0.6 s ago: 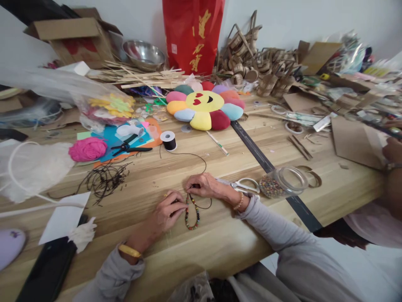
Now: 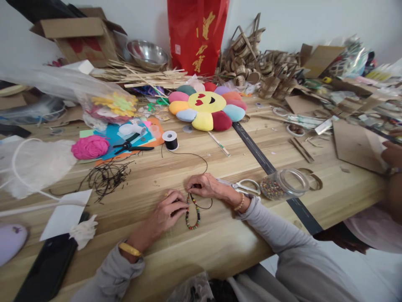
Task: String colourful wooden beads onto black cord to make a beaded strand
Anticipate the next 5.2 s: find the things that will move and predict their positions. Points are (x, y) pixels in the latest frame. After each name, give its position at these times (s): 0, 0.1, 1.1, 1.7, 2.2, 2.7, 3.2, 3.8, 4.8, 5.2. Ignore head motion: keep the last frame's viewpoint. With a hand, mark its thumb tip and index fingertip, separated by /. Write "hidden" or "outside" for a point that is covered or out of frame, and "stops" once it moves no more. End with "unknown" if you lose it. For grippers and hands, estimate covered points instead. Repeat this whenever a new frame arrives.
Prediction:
left hand: (186, 208)/(191, 210) (187, 208)/(191, 210) (188, 212)/(191, 215) (188, 215)/(190, 219) (187, 219)/(188, 224) (187, 219)/(188, 224) (189, 225)/(190, 229) (192, 228)/(192, 231) (195, 224)/(194, 226) (196, 225)/(197, 227)

